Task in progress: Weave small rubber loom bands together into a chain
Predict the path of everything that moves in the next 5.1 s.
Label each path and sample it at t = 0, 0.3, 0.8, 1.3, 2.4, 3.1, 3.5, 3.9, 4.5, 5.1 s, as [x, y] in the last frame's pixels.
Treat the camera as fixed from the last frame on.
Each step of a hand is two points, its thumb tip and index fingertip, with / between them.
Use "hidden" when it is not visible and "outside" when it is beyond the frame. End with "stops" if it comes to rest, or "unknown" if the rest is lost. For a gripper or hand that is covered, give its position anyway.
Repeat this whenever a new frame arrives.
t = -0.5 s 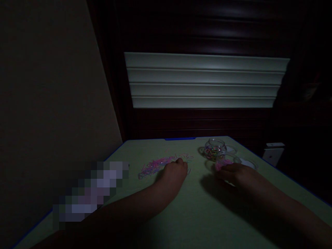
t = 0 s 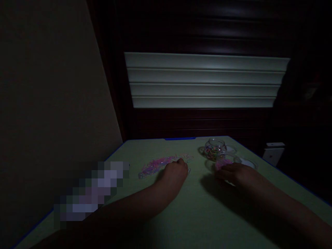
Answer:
small pink loom band: hidden hidden hidden [192, 164] [200, 172] [203, 174] [209, 176] stops
left hand: [177, 171]/[181, 169] [177, 172]/[180, 171] [178, 172]/[182, 171] [182, 173]/[188, 170] [200, 172]/[200, 174] [204, 175]/[204, 176] [207, 178]/[208, 178] stops
right hand: [221, 179]/[218, 184] [221, 180]/[219, 184] [222, 180]/[221, 185] [221, 177]/[218, 181] [223, 172]/[218, 172] [221, 175]/[217, 176] [219, 180]/[215, 182] [219, 182]/[217, 185] [221, 182]/[221, 188] [222, 181]/[219, 187]

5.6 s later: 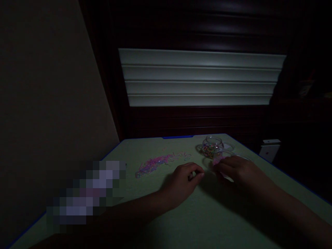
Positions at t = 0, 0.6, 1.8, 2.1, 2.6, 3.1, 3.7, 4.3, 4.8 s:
small pink loom band: [214, 168] [228, 155] hidden hidden hidden hidden hidden hidden hidden
left hand: [203, 175]/[204, 176] [201, 175]/[203, 176] [202, 175]/[203, 176] [203, 179]/[205, 181] [180, 165]/[180, 171] [177, 165]/[175, 169] [185, 171]/[183, 174] [180, 175]/[185, 175] [184, 176]/[191, 174]
right hand: [220, 172]/[219, 178] [235, 160]/[234, 164] [217, 178]/[217, 183] stops

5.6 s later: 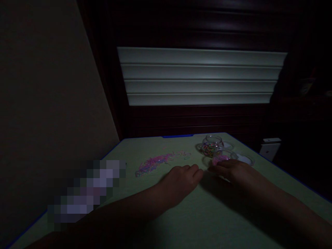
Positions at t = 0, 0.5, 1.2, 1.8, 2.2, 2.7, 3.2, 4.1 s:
small pale pink loom band: [204, 172] [209, 174] [209, 173] [209, 173] [213, 169] [218, 159] [228, 154] [228, 153]
right hand: [218, 177]/[215, 179] [217, 177]/[215, 181] [218, 177]/[215, 182] [219, 176]/[217, 182] [219, 173]/[217, 179] [224, 163]/[220, 163] [236, 157]/[234, 161] [234, 158]/[230, 156]

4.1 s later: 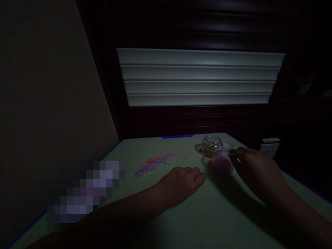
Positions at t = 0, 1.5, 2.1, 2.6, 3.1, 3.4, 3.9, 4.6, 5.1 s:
left hand: [195, 181]/[198, 181] [169, 157]/[170, 159] [168, 160]/[170, 164] [169, 164]/[171, 168] [169, 165]/[172, 170] [172, 164]/[174, 168] [193, 170]/[194, 173] [201, 166]/[199, 170] [203, 170]/[203, 174]
right hand: [234, 157]/[229, 156] [218, 176]/[219, 183] [218, 176]/[218, 182] [218, 176]/[219, 183] [218, 177]/[220, 183] [218, 177]/[219, 183] [219, 176]/[219, 181] [218, 177]/[219, 183] [215, 181]/[211, 183]

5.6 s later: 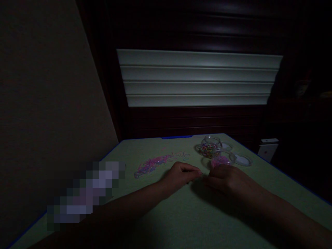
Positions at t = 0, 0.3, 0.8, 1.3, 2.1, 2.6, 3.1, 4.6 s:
left hand: [203, 173]/[202, 177] [203, 174]/[203, 178] [203, 175]/[203, 180] [204, 178]/[204, 180] [204, 179]/[204, 181] stops

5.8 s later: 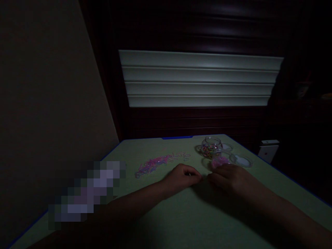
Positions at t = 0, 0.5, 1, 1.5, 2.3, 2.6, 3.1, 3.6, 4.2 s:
small pink loom band: [205, 176] [223, 155] [225, 156] hidden hidden hidden hidden hidden hidden
left hand: [202, 180]/[203, 182] [202, 180]/[202, 183] [201, 180]/[201, 182] [201, 179]/[202, 183] [199, 178]/[199, 181] [185, 166]/[187, 171] [168, 165]/[172, 163] stops
right hand: [215, 180]/[214, 186] [228, 161]/[226, 161] [232, 160]/[231, 164] [224, 164]/[222, 165] [219, 178]/[218, 185] [220, 179]/[219, 185] [218, 180]/[219, 186] stops

